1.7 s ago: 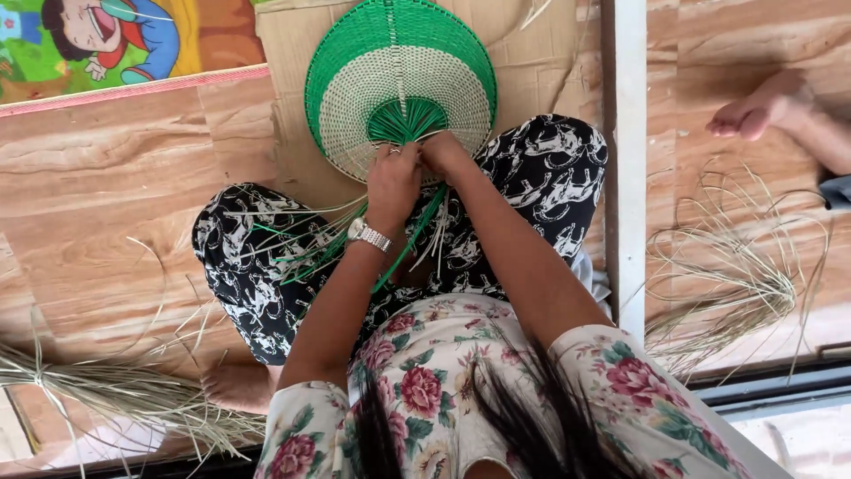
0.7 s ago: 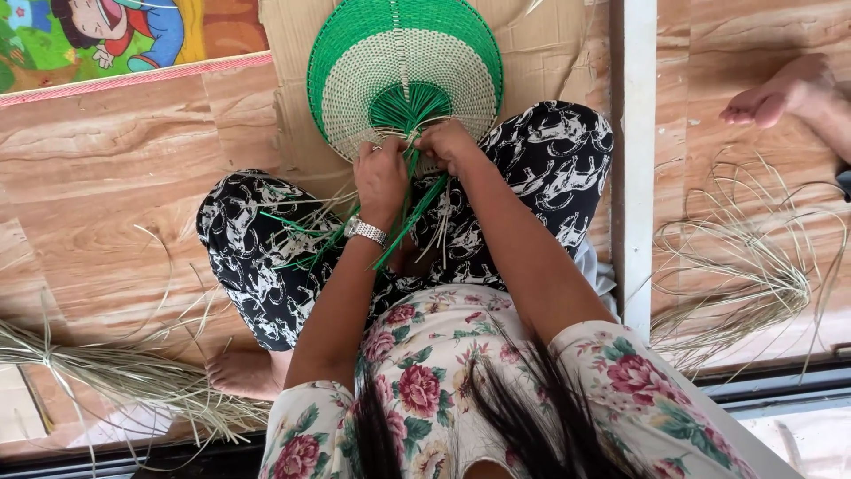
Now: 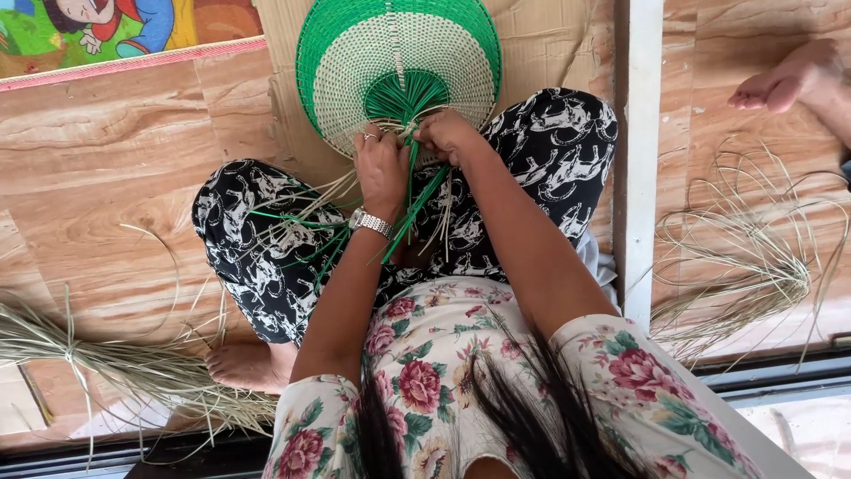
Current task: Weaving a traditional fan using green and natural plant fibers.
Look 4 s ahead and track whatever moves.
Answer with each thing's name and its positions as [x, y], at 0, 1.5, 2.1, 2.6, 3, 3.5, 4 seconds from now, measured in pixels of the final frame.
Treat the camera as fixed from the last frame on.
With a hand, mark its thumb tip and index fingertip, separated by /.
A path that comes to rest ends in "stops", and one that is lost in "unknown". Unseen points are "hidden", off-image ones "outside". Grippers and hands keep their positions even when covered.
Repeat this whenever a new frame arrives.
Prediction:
left hand: [409, 152]/[400, 150] [404, 142]/[403, 148] [403, 143]/[402, 144] [409, 149]/[406, 151] [401, 149]/[403, 152] [413, 85]/[418, 97] [393, 107]/[398, 93]

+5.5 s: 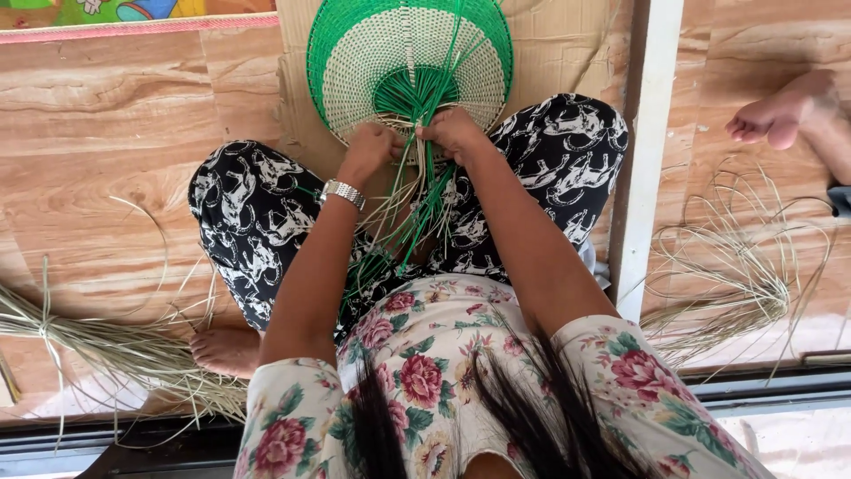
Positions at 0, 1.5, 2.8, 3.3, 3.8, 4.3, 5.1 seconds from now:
left hand: [394, 134]/[403, 143] [408, 142]/[413, 148] [443, 176]/[449, 190] [438, 173]/[434, 184] [452, 114]/[469, 110] [415, 131]/[413, 133] [411, 140]/[416, 137]
right hand: [413, 133]/[430, 135] [418, 135]/[432, 136] [413, 129]/[428, 145] [422, 152]/[429, 143] [426, 155]/[429, 152] [422, 148]/[432, 149] [420, 145]/[431, 134]

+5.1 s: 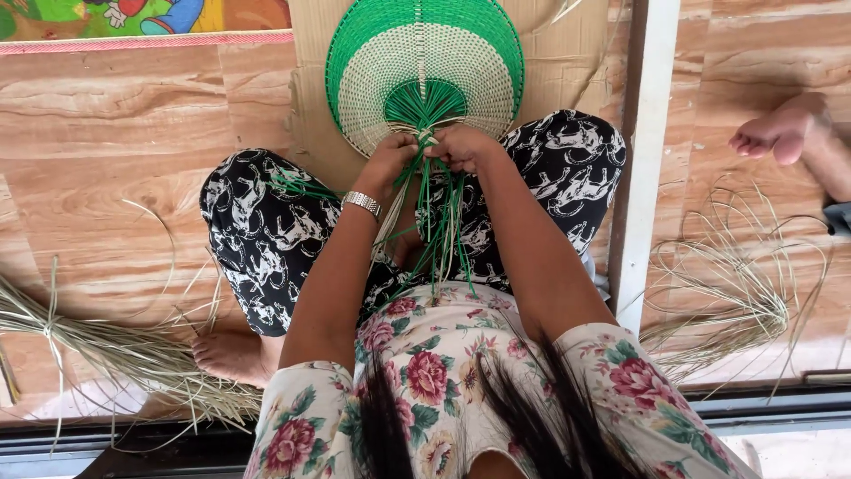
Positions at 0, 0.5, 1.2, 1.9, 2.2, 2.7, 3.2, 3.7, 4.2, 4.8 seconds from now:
left hand: [416, 148]/[421, 146] [408, 148]/[409, 153] [413, 143]/[413, 143] [415, 159]/[411, 162] [411, 159]/[409, 165] [426, 174]/[419, 167] [412, 175]/[413, 166] [417, 159]/[418, 167] [417, 150]/[414, 156] [419, 153]/[416, 159]
right hand: [424, 154]/[436, 143] [427, 157]/[433, 154] [422, 157]/[432, 158] [422, 163]/[435, 161] [423, 163]/[429, 163] [420, 162]/[427, 161] [424, 170]/[430, 169] [426, 166]/[434, 166] stops

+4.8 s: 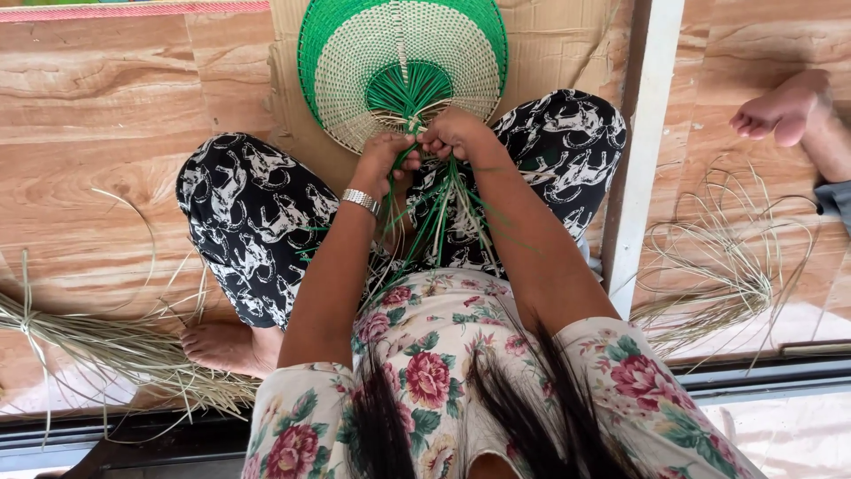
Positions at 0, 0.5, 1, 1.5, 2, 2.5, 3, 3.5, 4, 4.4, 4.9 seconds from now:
left hand: [411, 136]/[407, 143] [346, 130]/[354, 105] [419, 149]/[405, 142] [409, 153]/[399, 154] [412, 80]/[418, 99] [439, 54]/[449, 80] [395, 122]/[392, 124] [433, 82]/[425, 86] [410, 143]/[409, 112] [390, 121]/[391, 131] [406, 139]/[405, 140]
right hand: [418, 140]/[424, 145] [422, 136]/[429, 138] [419, 132]/[423, 131] [422, 132]/[421, 131] [433, 140]/[426, 138] [417, 125]/[420, 134] [414, 125]/[419, 134] [415, 123]/[417, 134] [412, 124]/[425, 129] [412, 128]/[428, 130] [412, 132]/[429, 132]

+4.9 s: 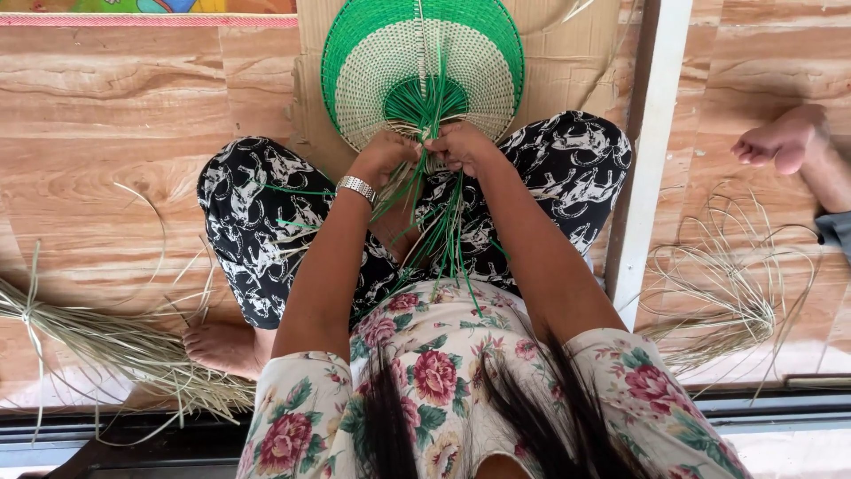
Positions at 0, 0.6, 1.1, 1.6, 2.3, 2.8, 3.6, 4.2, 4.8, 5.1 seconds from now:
left hand: [417, 152]/[416, 153] [419, 151]/[419, 154] [418, 147]/[414, 155] [437, 168]/[435, 162] [408, 144]/[406, 147] [407, 152]/[405, 158] [444, 199]/[441, 214] [443, 166]/[438, 177] [398, 178]/[402, 172] [357, 203]/[354, 202]
right hand: [424, 145]/[441, 145] [426, 143]/[437, 143] [417, 147]/[430, 152] [422, 141]/[440, 145] [420, 133]/[429, 144] [420, 140]/[433, 144] [403, 152]/[421, 155] [429, 147]/[431, 143] stops

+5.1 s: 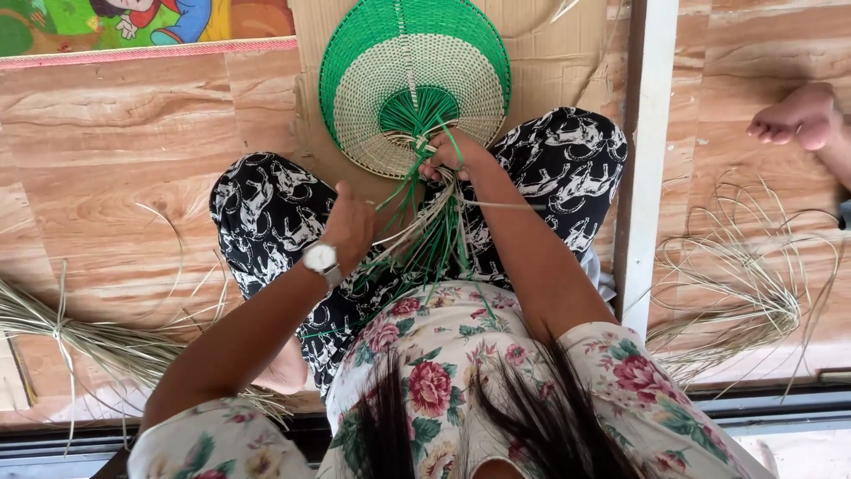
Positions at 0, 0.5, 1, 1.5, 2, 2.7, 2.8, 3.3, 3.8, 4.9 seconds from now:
green and cream woven fan: [414, 87] [414, 67] [414, 67] [418, 74] [417, 70] [414, 72] [423, 74] [429, 71] [417, 81] [411, 75]
left hand: [359, 223]/[357, 222] [429, 143]/[418, 139] [429, 148]/[427, 151] [424, 147]/[419, 150] [427, 145]/[426, 148] [426, 153]/[434, 159] [428, 151]/[433, 161] [427, 159]/[431, 168] [421, 156]/[423, 162] [419, 149]/[427, 159]
right hand: [428, 162]/[426, 157] [423, 148]/[421, 144] [431, 142]/[437, 152] [429, 157]/[438, 158] [425, 149]/[437, 161] [427, 151]/[441, 156] [427, 156]/[441, 160] [437, 160]/[447, 165] [429, 159]/[433, 171] [436, 148]/[449, 154]

